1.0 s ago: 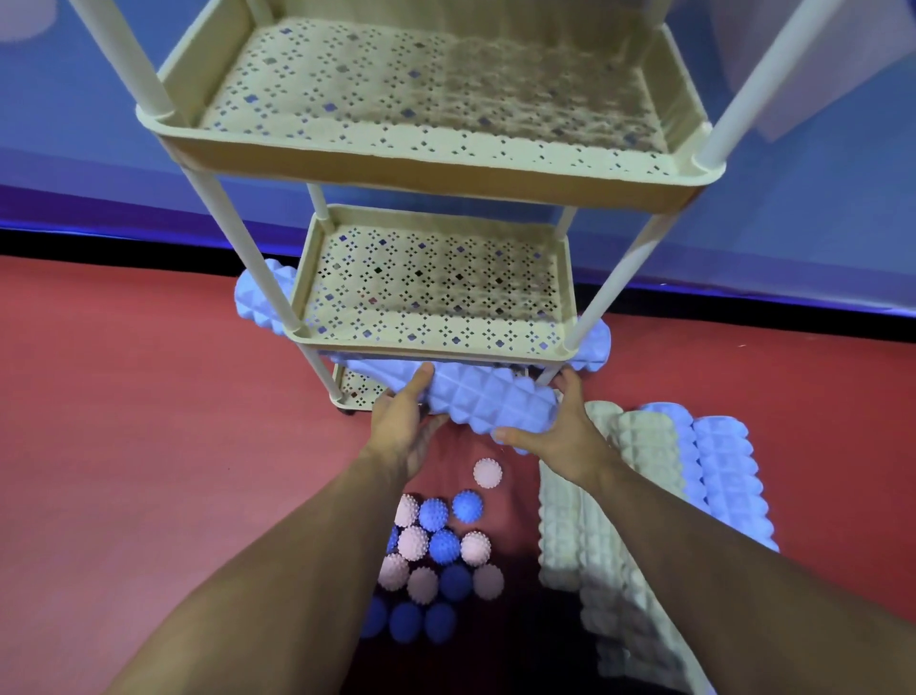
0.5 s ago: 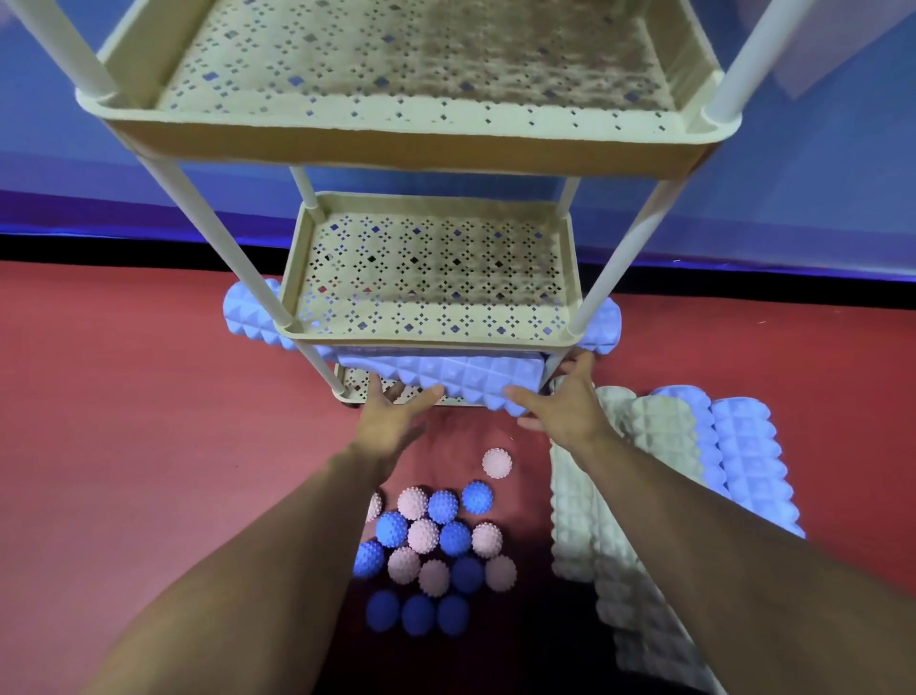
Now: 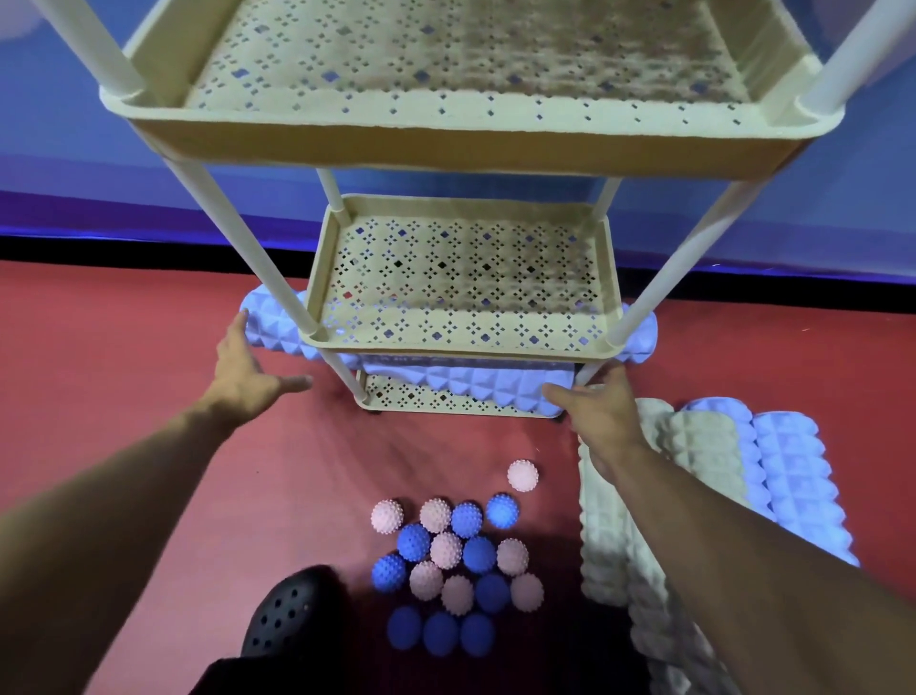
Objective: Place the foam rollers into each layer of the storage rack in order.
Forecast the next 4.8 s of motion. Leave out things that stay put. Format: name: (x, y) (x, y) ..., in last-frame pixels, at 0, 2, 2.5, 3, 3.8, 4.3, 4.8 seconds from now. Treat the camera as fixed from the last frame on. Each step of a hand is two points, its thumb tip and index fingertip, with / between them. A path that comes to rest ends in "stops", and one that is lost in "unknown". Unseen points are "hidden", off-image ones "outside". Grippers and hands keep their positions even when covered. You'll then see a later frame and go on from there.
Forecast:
blue foam roller: (408, 367) (451, 368) (452, 367) (443, 372) (453, 367) stops
left hand: (311, 383)/(243, 320) (294, 335)/(318, 323) (283, 329)/(302, 319) (278, 331)/(298, 323) (385, 496)/(343, 425) outside/(913, 530) (819, 529)/(746, 470)

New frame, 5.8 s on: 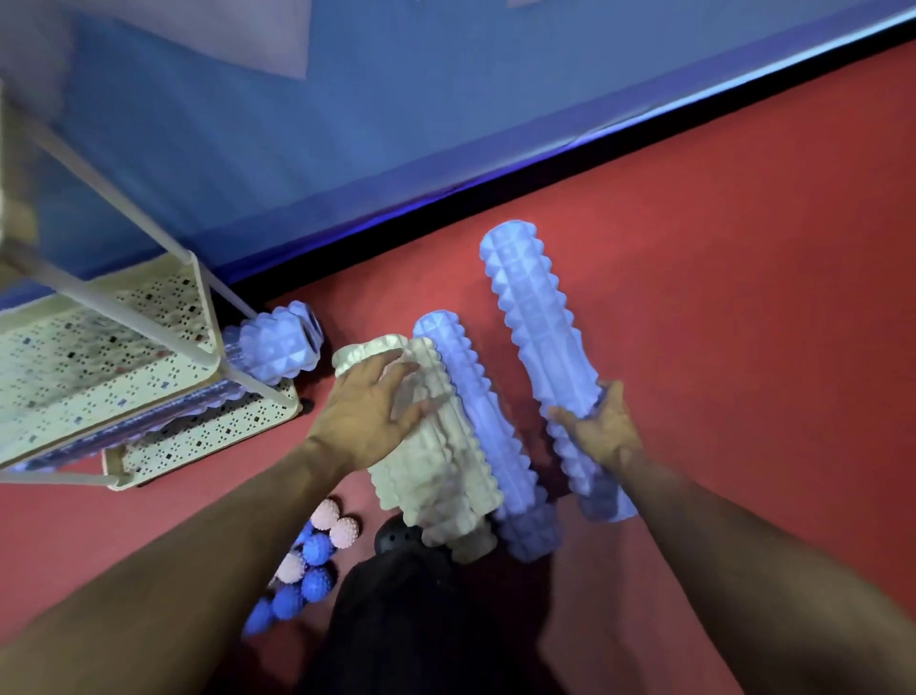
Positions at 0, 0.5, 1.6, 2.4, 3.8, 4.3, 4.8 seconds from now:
blue foam roller: (558, 370) (437, 126) outside outside (120, 331) (147, 300) (178, 289)
left hand: (430, 399)/(414, 365) (156, 310)/(112, 187) unknown
right hand: (549, 407)/(594, 393) (346, 256)/(418, 261) unknown

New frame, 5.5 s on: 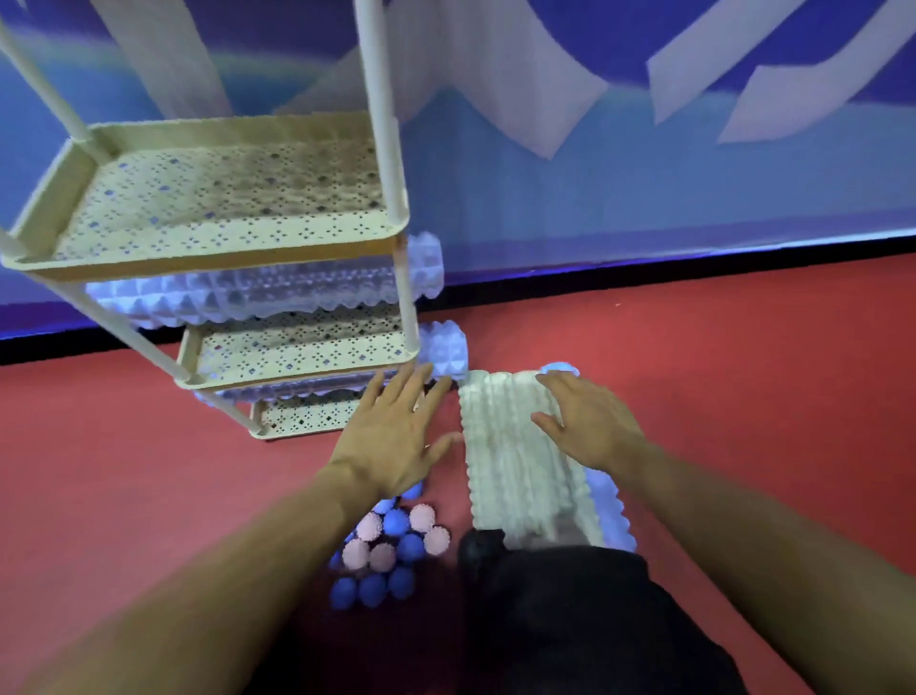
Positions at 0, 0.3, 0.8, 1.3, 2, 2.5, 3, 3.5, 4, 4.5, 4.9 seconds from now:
blue foam roller: (601, 487) (601, 487) (602, 464) (635, 462) (651, 451) (725, 393) outside hidden hidden (191, 620) (173, 437)
left hand: (459, 431)/(446, 372) (588, 475)/(580, 433) (606, 511)/(596, 478) (608, 512)/(607, 473) (590, 486)/(589, 447) (550, 414)/(527, 358) (414, 472)/(395, 285) (248, 694)/(200, 359) outside (65, 546)/(21, 417) (159, 388)/(120, 385)
right hand: (534, 414)/(539, 377) (606, 457)/(622, 439) (584, 480)/(601, 497) (610, 482)/(645, 494) (620, 473)/(659, 487) (657, 424)/(698, 404) (753, 498)/(760, 341) outside/(511, 448) outside/(450, 492) (414, 523)/(483, 406) (310, 431)/(384, 381)

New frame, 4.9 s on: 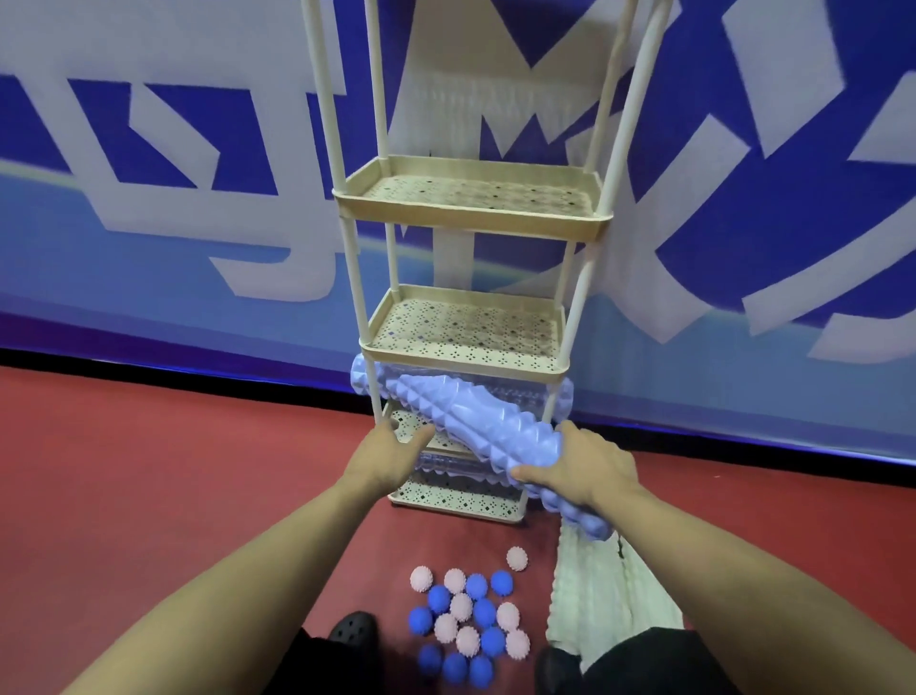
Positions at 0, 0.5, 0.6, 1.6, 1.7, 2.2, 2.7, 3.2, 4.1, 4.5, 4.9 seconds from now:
blue foam roller: (494, 437) (447, 399) (446, 397) (421, 378) (423, 382) (452, 383) (455, 384) (471, 387) stops
left hand: (433, 425)/(394, 421) (477, 390)/(479, 410) (481, 388)/(483, 407) (458, 381)/(455, 390) (461, 381)/(458, 392) (498, 387)/(477, 400) (407, 397)/(363, 376) (406, 394)/(368, 359) (525, 513)/(507, 482) (585, 559)/(565, 530) (598, 552)/(559, 540)
right hand: (512, 470)/(553, 455) (477, 424)/(513, 410) (476, 421)/(512, 406) (512, 428)/(546, 392) (516, 427)/(548, 389) (526, 416)/(572, 378) (528, 420)/(581, 380) (545, 418)/(598, 377) (624, 533)/(633, 511) (640, 597)/(671, 578) (631, 611)/(673, 600)

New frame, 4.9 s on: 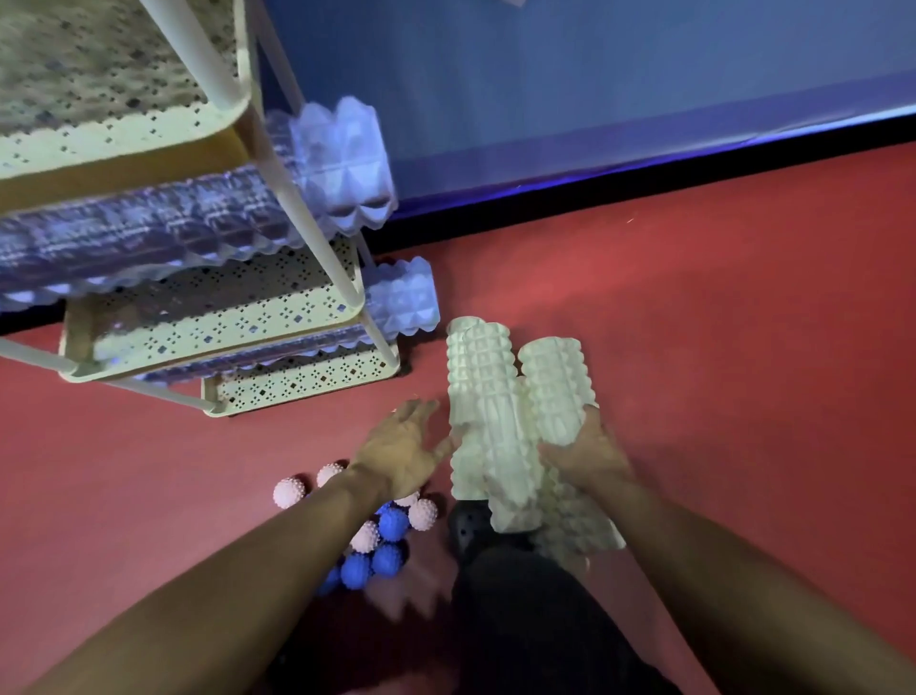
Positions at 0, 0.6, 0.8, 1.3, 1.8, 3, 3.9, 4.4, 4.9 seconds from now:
white foam roller: (567, 430) (578, 368) (526, 321) hidden hidden outside outside stops
left hand: (470, 428)/(433, 399) (378, 384)/(332, 304) (200, 481)/(197, 311) unknown
right hand: (539, 445)/(588, 408) (551, 346)/(618, 325) (460, 300)/(552, 270) unknown

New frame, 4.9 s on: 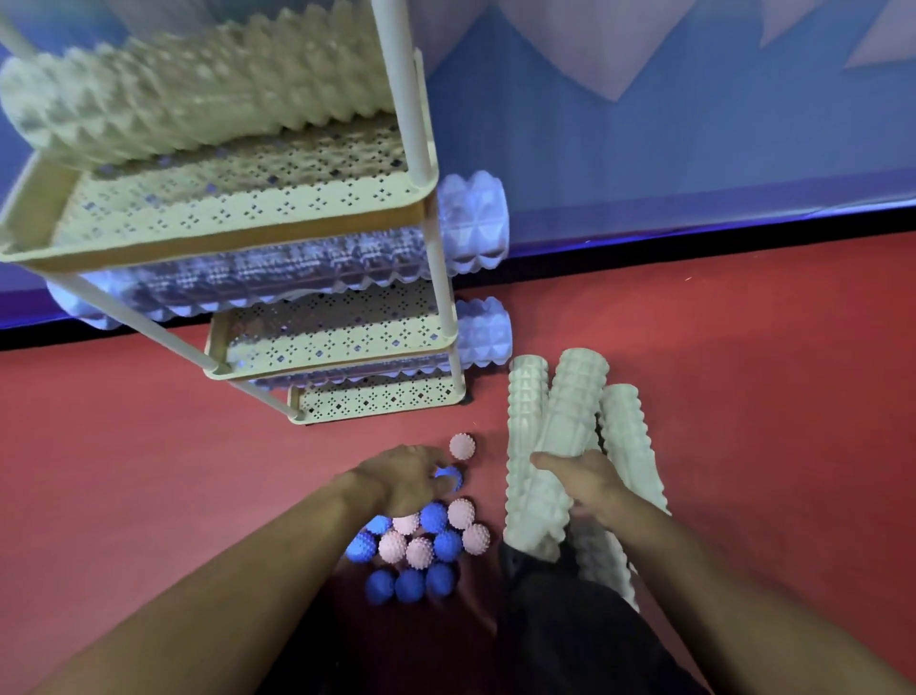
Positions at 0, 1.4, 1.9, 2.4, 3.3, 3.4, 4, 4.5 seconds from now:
white foam roller: (558, 451) outside (66, 147) (167, 166) (196, 166) stops
white foam roller: (524, 423) (524, 423) (524, 423) (524, 423) (524, 423) (524, 423) (527, 442) (532, 420)
left hand: (455, 478)/(447, 466) outside outside (69, 334)/(13, 244) (443, 444)/(416, 394) (470, 449)/(447, 406) (465, 460)/(451, 444) (479, 441)/(455, 425)
right hand: (530, 458)/(552, 468) outside (196, 227)/(246, 68) (239, 174)/(260, 102) (572, 461)/(574, 419) (586, 465)/(589, 429) (495, 481)/(527, 491) (498, 442)/(487, 453)

